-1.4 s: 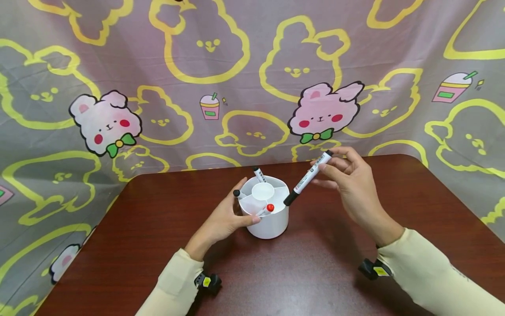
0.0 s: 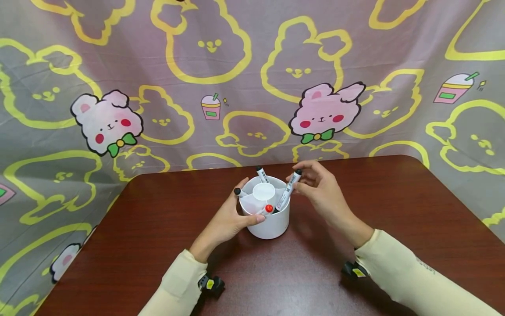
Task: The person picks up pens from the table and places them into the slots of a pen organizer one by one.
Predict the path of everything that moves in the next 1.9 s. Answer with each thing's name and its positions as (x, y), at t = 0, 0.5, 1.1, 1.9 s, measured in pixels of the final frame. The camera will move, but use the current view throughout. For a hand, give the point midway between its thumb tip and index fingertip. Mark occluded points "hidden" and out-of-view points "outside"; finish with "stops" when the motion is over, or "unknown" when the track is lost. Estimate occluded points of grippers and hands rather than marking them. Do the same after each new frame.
right hand: (293, 177) (288, 183) stops

